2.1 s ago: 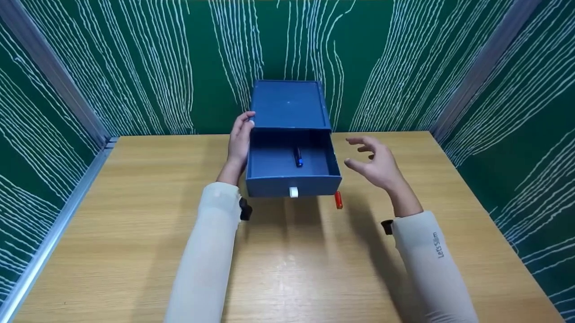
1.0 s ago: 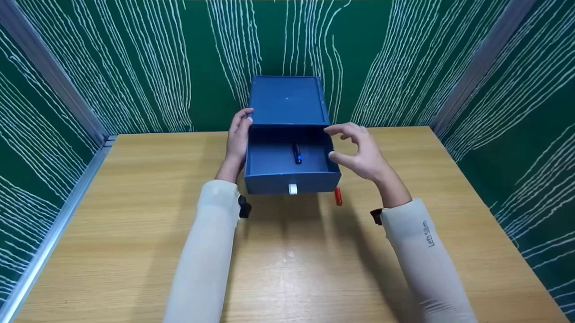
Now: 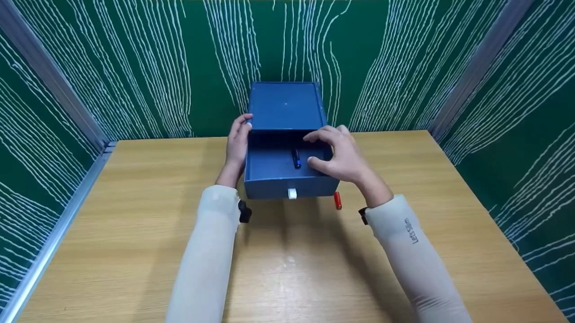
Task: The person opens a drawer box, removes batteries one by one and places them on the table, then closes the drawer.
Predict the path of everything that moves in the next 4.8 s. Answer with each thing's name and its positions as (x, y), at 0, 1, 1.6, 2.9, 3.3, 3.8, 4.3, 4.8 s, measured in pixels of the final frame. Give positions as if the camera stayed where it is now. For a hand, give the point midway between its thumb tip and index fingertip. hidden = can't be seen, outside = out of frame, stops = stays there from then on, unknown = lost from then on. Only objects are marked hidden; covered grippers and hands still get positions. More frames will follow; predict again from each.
right hand: (318, 148) (305, 150) stops

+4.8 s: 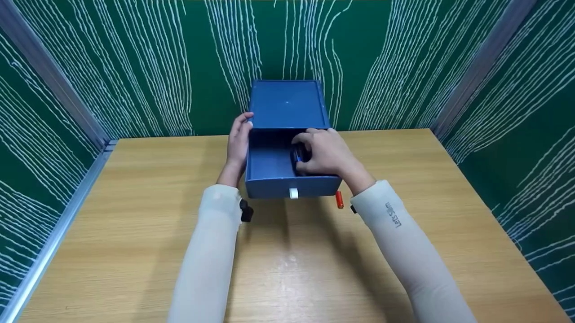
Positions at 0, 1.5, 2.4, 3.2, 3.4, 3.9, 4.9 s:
dark blue battery: (295, 155) (295, 150) (303, 144) (323, 145) (330, 144) (336, 147) (344, 157)
right hand: (307, 152) (306, 149) (314, 144) (334, 144) (340, 144) (346, 147) (355, 156)

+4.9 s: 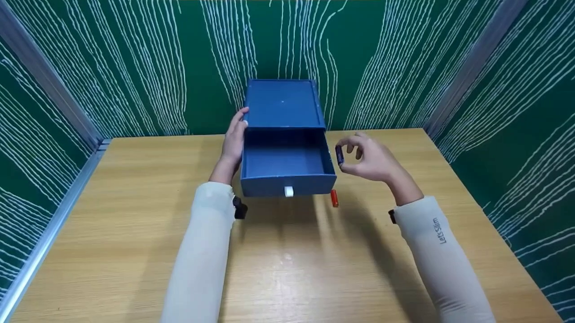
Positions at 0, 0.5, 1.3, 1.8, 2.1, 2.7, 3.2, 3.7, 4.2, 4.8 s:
dark blue battery: (340, 155) (339, 161) (340, 173) (341, 178) (342, 180) (342, 185) (341, 189) (340, 193) stops
right hand: (350, 155) (350, 161) (350, 173) (352, 176) (352, 179) (353, 184) (353, 189) (352, 192) stops

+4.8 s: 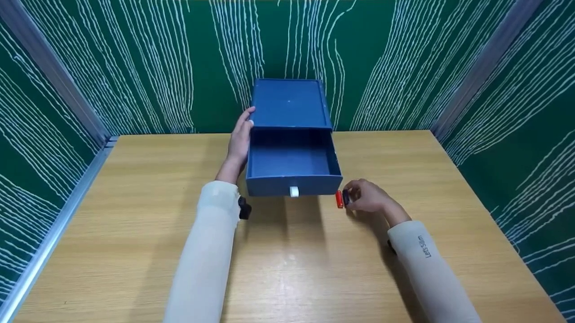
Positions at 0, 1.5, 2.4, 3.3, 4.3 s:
right hand: (357, 197) (363, 179) (366, 181) (359, 190) (346, 200)

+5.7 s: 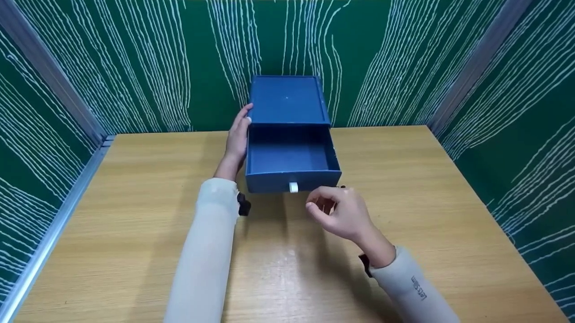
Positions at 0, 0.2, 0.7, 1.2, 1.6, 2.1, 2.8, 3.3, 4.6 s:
blue drawer with white handle: (292, 161) (292, 161) (292, 161) (292, 161) (292, 161) (292, 162) (291, 159) (289, 155) (288, 142)
right hand: (320, 202) (318, 203) (310, 202) (309, 196) (309, 194) (307, 191) (305, 188) (303, 182) (302, 157)

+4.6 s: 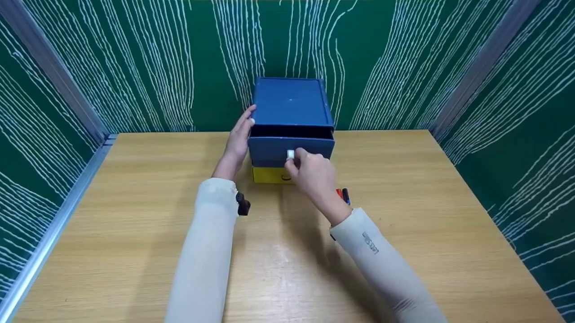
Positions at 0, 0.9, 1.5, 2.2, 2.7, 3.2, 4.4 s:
right hand: (304, 160) (303, 151) (302, 148) (303, 146) (301, 164) (299, 170) (301, 172)

